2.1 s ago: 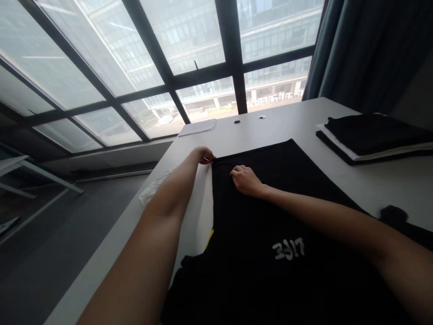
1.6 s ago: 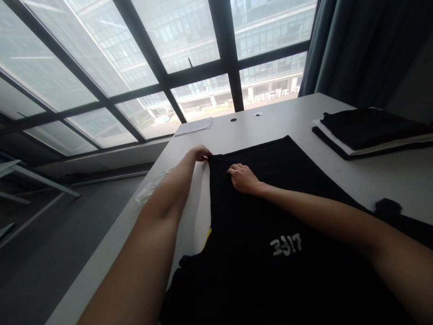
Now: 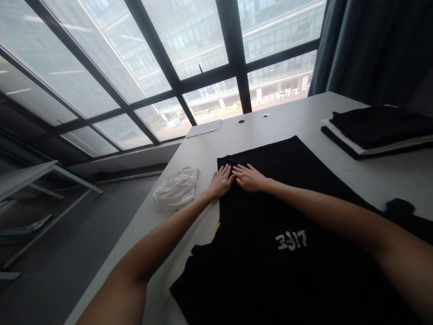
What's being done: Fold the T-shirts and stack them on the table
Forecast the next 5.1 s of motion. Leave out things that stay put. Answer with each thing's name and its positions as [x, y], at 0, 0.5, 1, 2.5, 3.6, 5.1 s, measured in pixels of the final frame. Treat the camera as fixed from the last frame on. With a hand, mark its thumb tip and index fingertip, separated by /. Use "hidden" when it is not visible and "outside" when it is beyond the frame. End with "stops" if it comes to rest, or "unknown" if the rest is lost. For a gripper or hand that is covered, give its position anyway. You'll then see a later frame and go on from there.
left hand: [235, 176]/[234, 169] [229, 163]/[230, 158] [224, 152]/[230, 148] [210, 152]/[215, 143] [215, 159]/[221, 155] [240, 186]/[236, 175]
right hand: [236, 180]/[230, 173] [241, 157]/[234, 160] [287, 132]/[277, 133] [305, 129]/[292, 126] [288, 134]/[277, 143] [268, 175]/[262, 173]

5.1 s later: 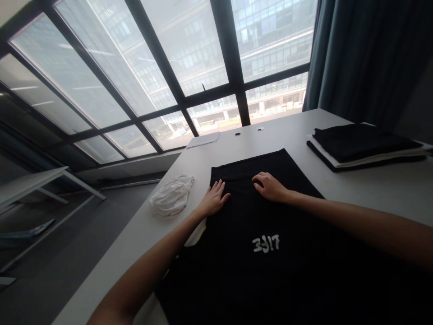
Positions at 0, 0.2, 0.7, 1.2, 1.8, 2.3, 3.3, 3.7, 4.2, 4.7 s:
left hand: [229, 194]/[227, 184] [229, 193]/[228, 184] [228, 188]/[225, 181] [229, 185]/[223, 179] [228, 180]/[222, 173] [236, 175]/[230, 169] [230, 169]/[226, 165] [247, 177]/[244, 169] [246, 190]/[244, 178] [233, 211]/[228, 197]
right hand: [254, 185]/[250, 183] [254, 188]/[251, 185] [255, 190]/[251, 187] [255, 190]/[252, 187] [255, 190]/[252, 187] [255, 191]/[252, 187] [273, 158]/[275, 153] [253, 179]/[249, 170] [271, 181]/[265, 170] [279, 205]/[274, 190]

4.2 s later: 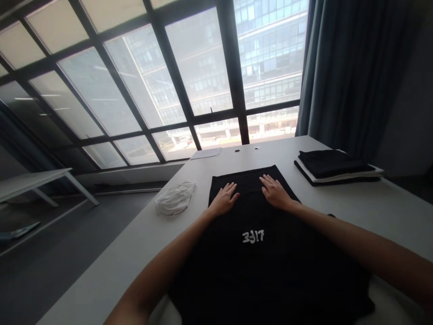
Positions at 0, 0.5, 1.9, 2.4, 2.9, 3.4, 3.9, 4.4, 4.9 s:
left hand: [241, 196]/[240, 186] [229, 212]/[226, 201] [251, 237]/[251, 220] [250, 237]/[251, 221] [214, 219]/[218, 213] [202, 232]/[200, 236] [201, 225]/[199, 233] [203, 225]/[202, 230] [214, 200]/[209, 201]
right hand: [262, 190]/[258, 180] [267, 209]/[265, 198] [224, 183]/[220, 194] [212, 177]/[209, 179] [213, 196]/[210, 188] [218, 198]/[216, 193] [217, 199]/[215, 193] [218, 197]/[216, 190] [226, 190]/[221, 187]

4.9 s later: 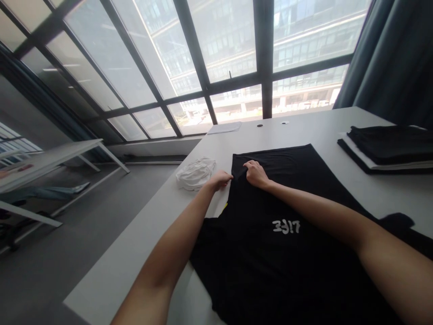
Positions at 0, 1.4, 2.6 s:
left hand: [235, 179]/[231, 180] [241, 170]/[243, 165] [242, 174]/[247, 169]

